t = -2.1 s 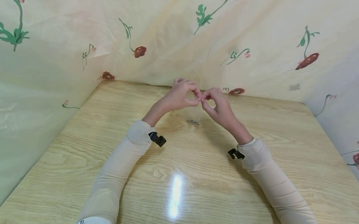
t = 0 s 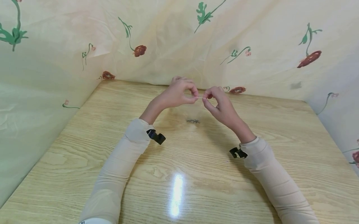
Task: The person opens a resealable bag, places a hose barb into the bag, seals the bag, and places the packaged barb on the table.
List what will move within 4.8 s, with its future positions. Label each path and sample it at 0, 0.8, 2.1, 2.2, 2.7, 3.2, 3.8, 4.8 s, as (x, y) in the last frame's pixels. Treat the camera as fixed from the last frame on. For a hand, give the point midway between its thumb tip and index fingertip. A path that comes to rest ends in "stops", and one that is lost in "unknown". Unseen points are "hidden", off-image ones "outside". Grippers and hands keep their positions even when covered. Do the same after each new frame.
right hand: (210, 99) (211, 99) (213, 97) (214, 97) (215, 96) (216, 95) (218, 94) (220, 93)

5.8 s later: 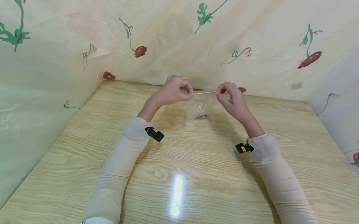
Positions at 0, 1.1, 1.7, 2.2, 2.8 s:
left hand: (198, 95) (196, 93) (196, 90) (196, 88) (197, 95)
right hand: (224, 92) (224, 92) (224, 93) (224, 93) (225, 101)

